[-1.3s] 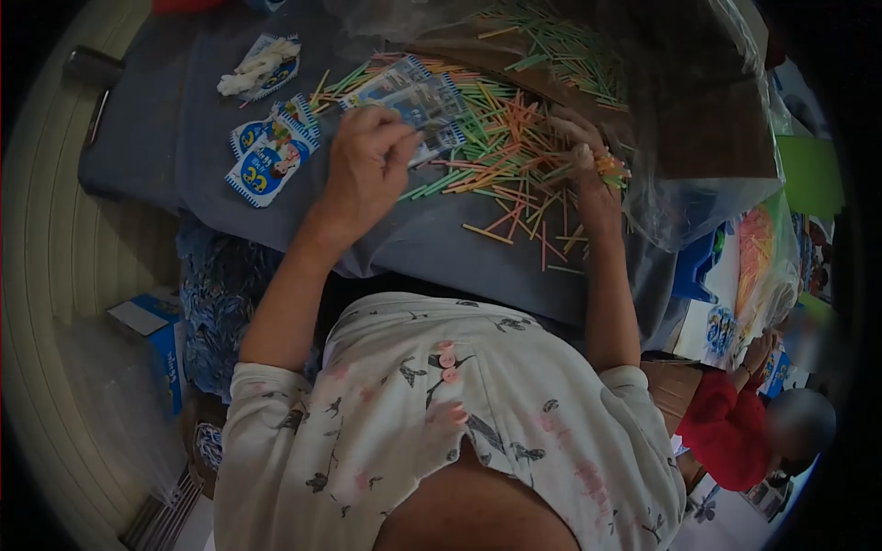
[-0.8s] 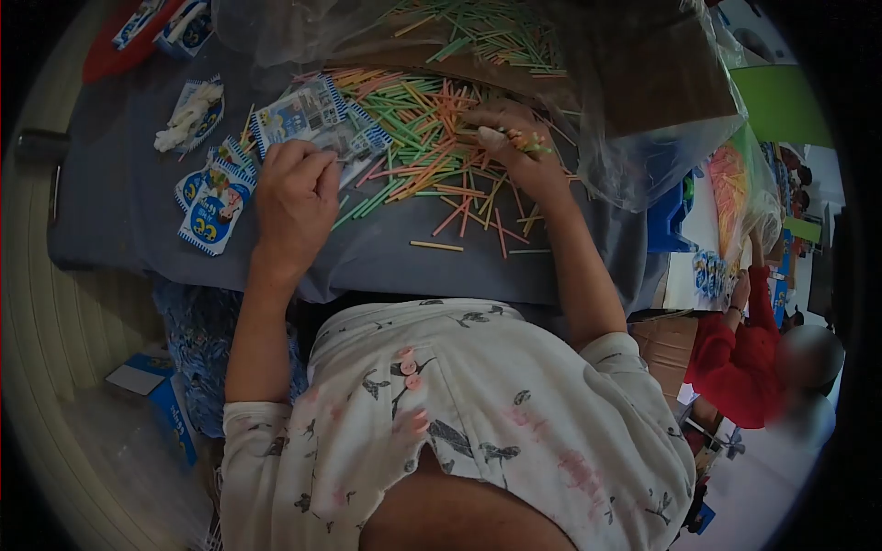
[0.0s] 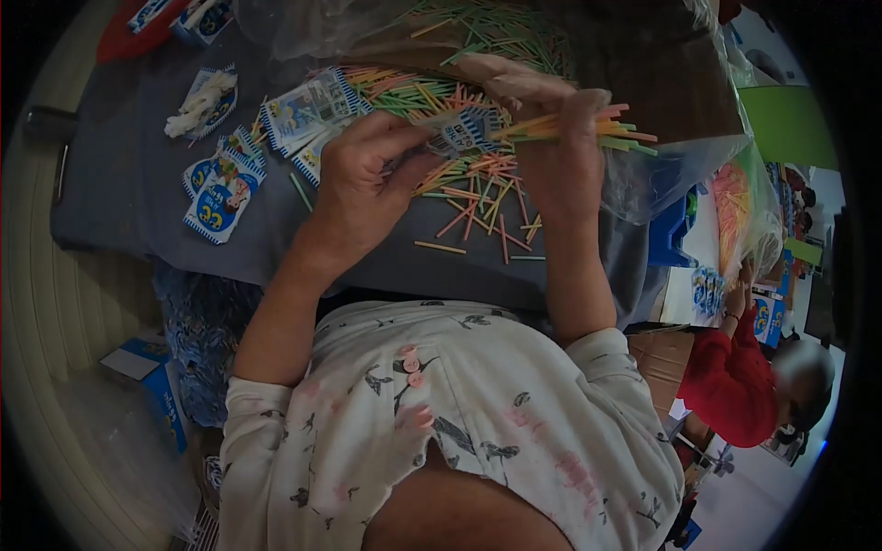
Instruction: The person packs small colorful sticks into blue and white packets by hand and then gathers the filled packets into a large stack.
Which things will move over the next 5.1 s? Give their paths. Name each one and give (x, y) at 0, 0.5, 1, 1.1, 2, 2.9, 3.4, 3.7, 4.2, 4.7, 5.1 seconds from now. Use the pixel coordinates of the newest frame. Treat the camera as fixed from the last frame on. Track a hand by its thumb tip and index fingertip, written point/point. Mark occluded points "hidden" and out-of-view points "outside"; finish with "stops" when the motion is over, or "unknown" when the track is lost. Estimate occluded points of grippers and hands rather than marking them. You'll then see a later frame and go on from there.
bunch of colorful sticks: (582, 128) (577, 110) (497, 118) (448, 107) hidden hidden hidden hidden hidden hidden hidden
blue and white packet: (452, 135) (444, 131) (438, 138) (454, 124) (238, 149) hidden hidden hidden hidden hidden hidden
small stack of filled blue and white packets: (223, 187) (223, 187) (223, 187) (223, 187) (237, 173) (213, 187) (221, 216) (231, 238) (225, 215) (233, 277) (123, 374)
left hand: (426, 162)/(429, 140) (420, 158)/(424, 133) (434, 161)/(438, 145) (441, 159)/(445, 142) (226, 181)/(223, 172) (227, 220)/(203, 181) (230, 236)/(184, 204) (242, 251)/(169, 197) (242, 219)/(208, 189) (228, 292)/(206, 271) (126, 367)/(118, 369)
right hand: (608, 101)/(488, 84) (572, 69)/(488, 79) (455, 113)/(417, 77) (467, 123)/(426, 54) (273, 138)/(258, 129) (256, 217)/(239, 190) (239, 223)/(231, 133) (272, 219)/(214, 172) (257, 212)/(219, 190) (251, 260)/(216, 257) (149, 332)/(129, 333)

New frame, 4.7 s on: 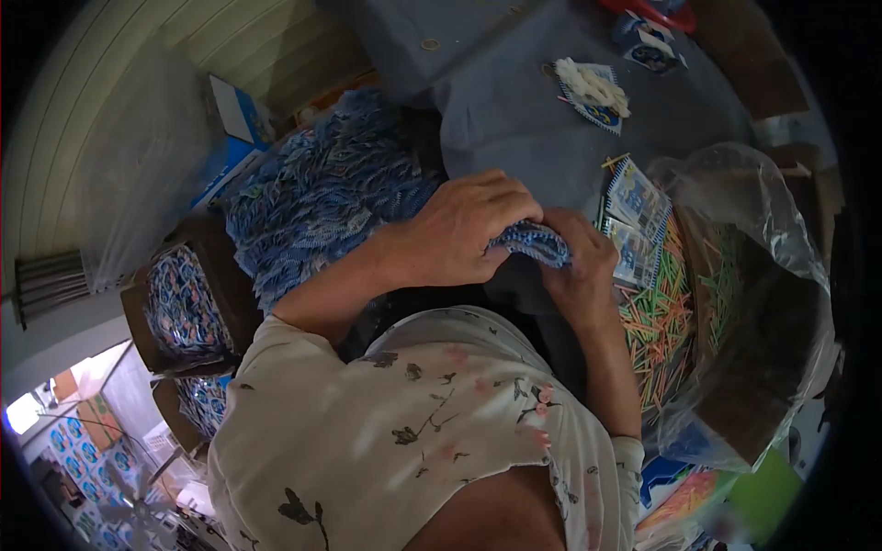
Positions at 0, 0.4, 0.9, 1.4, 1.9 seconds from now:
small stack of filled blue and white packets: (529, 242) (262, 124) (322, 86) (352, 104) (364, 110)
left hand: (503, 239)/(529, 215) (278, 125)/(266, 114) (327, 94)/(320, 79) (342, 114)/(354, 95) (353, 112)/(360, 101)
right hand: (540, 245)/(538, 214) (354, 140)/(333, 111) (350, 136)/(348, 117) (359, 139)/(354, 131) (364, 141)/(356, 131)

